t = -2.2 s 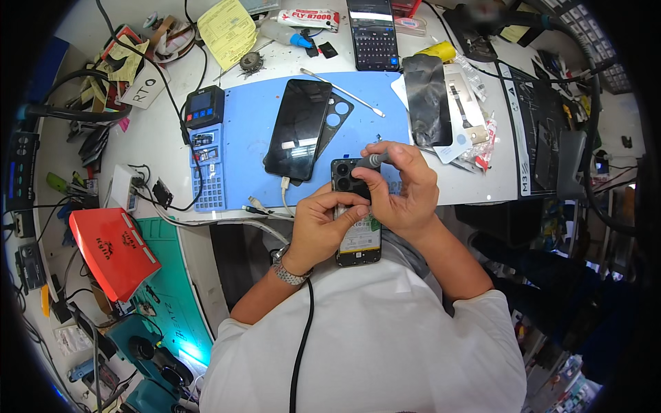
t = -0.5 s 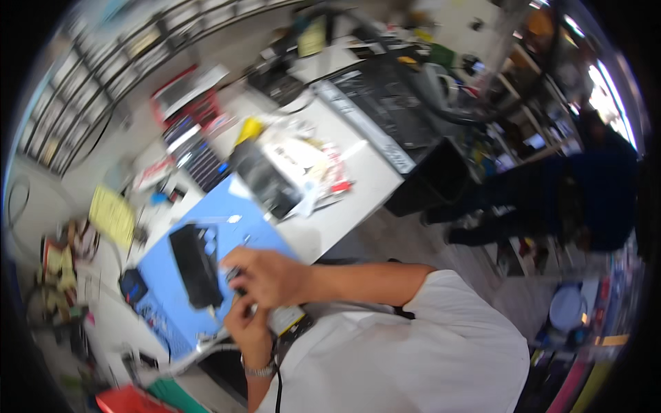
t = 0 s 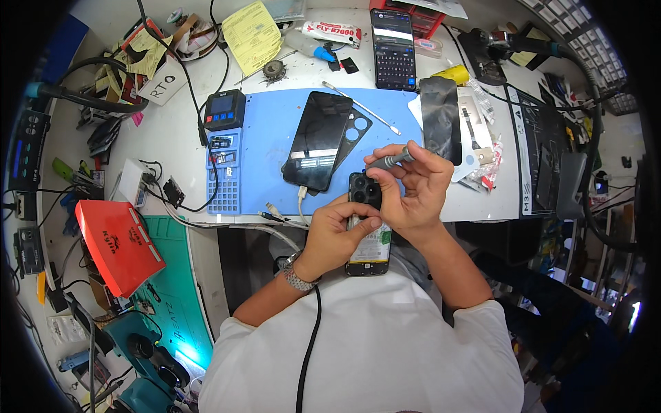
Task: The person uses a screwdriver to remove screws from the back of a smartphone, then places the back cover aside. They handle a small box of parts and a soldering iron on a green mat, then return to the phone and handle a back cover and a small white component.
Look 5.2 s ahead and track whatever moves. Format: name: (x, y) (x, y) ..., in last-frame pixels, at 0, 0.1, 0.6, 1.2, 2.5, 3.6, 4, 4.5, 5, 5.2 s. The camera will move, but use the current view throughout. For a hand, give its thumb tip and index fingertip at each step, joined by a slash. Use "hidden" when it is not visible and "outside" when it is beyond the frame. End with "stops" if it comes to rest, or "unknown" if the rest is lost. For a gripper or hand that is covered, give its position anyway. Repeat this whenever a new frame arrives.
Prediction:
gray precision screwdriver: (388, 161) (387, 160) (373, 174) (366, 177) (414, 211) (418, 212) stops
right hand: (378, 172)/(409, 144) (378, 171)/(407, 144) (383, 178)/(381, 162) (374, 177)/(375, 161) (396, 218)/(445, 196) (397, 219)/(447, 201) stops

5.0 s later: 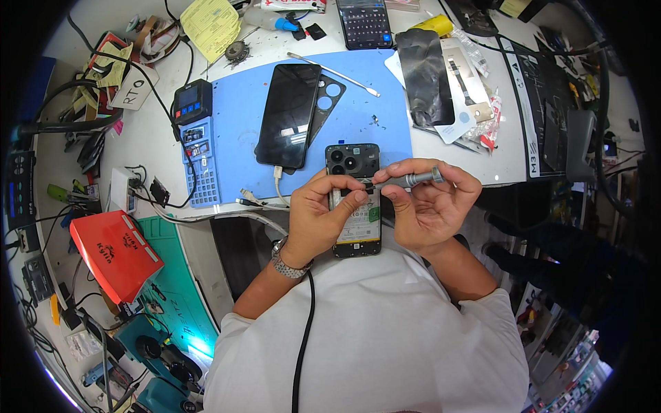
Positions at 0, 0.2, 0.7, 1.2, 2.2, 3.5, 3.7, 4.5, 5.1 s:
gray precision screwdriver: (406, 181) (407, 182) (408, 184) (414, 175) (398, 179) (407, 133) (393, 121) (415, 125) (419, 127)
left hand: (364, 197)/(361, 185) (363, 197)/(361, 185) (364, 197)/(361, 186) (365, 197)/(363, 182) (364, 197)/(354, 190) (362, 196)/(329, 137) stops
right hand: (385, 190)/(438, 166) (386, 190)/(439, 168) (386, 192)/(438, 174) (397, 178)/(448, 165) (403, 183)/(415, 170) (389, 143)/(431, 117) (379, 132)/(417, 104) (402, 126)/(438, 102) (401, 130)/(444, 106)

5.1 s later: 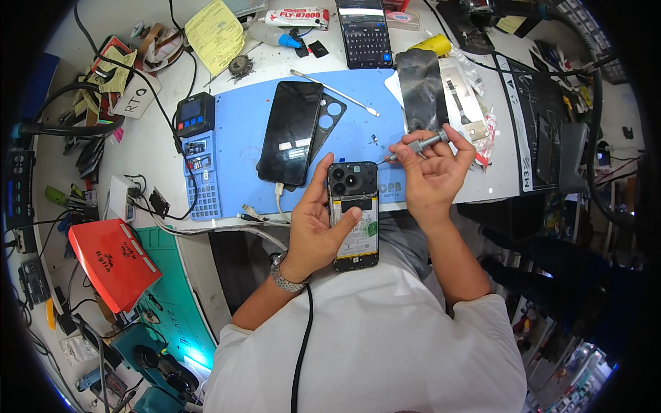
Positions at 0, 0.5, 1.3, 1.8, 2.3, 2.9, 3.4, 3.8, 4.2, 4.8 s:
gray precision screwdriver: (416, 147) (396, 166) (398, 157) (396, 150) (411, 94) (394, 118) (367, 144) (367, 143) (364, 151) (333, 205)
right hand: (399, 149)/(441, 125) (394, 171)/(413, 158) (386, 169)/(414, 145) (380, 166)/(412, 136) (394, 100)/(430, 78) (380, 125)/(419, 89) (353, 158)/(386, 114) (351, 156)/(384, 113) (351, 164)/(382, 125) (335, 210)/(334, 200)

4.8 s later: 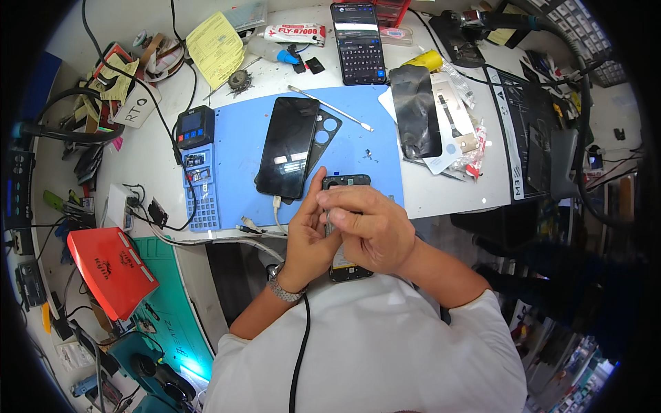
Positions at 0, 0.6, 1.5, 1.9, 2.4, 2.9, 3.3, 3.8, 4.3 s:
gray precision screwdriver: (329, 217) (331, 222) (397, 141) (401, 143) (367, 173) (362, 174) (344, 215) (332, 220) (336, 218)
right hand: (332, 222)/(331, 212) (327, 225)/(330, 215) (380, 150)/(414, 125) (382, 154)/(421, 128) (353, 185)/(388, 145) (348, 186)/(381, 149) (347, 222)/(348, 212) (333, 237)/(330, 231) (334, 235)/(337, 226)

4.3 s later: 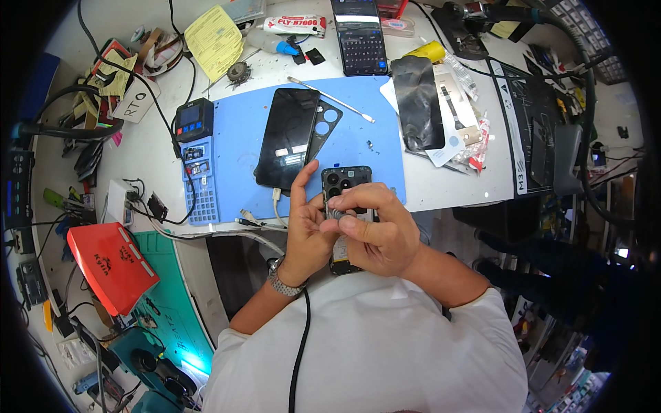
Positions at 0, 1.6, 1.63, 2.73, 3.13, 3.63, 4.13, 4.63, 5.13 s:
gray precision screwdriver: (336, 211) (388, 195) (388, 194) (361, 209) (358, 215) (353, 222) (350, 202) (359, 201) (405, 147)
left hand: (347, 217)/(313, 162) (355, 219)/(349, 207) (355, 219)/(349, 207) (356, 214)/(323, 157) (354, 218)/(321, 157) stops
right hand: (334, 228)/(337, 218) (381, 200)/(425, 179) (380, 199)/(424, 179) (355, 222)/(366, 212) (350, 225)/(362, 217) (343, 232)/(358, 222) (346, 209)/(355, 206) (344, 210)/(360, 193) (387, 154)/(433, 129)

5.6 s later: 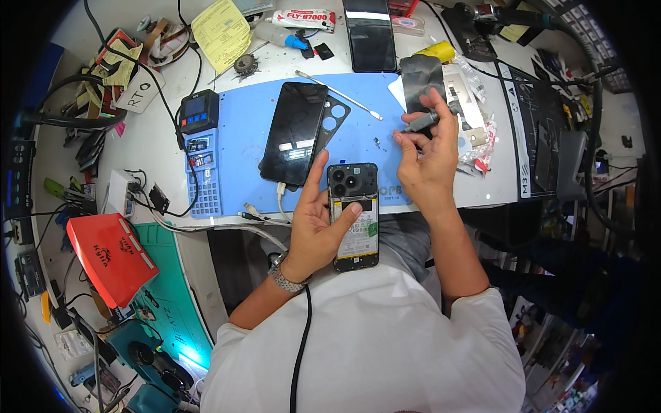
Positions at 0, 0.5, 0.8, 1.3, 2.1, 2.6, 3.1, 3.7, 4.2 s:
gray precision screwdriver: (424, 121) (407, 123) (396, 127) (387, 167) (381, 171) (356, 208) (354, 216) (420, 143) (418, 149)
right hand: (401, 136)/(428, 92) (393, 131)/(426, 94) (383, 136)/(417, 102) (377, 179)/(413, 135) (368, 185)/(403, 144) (353, 217)/(356, 212) (355, 223)/(359, 219) (402, 150)/(446, 129) (404, 156)/(450, 128)

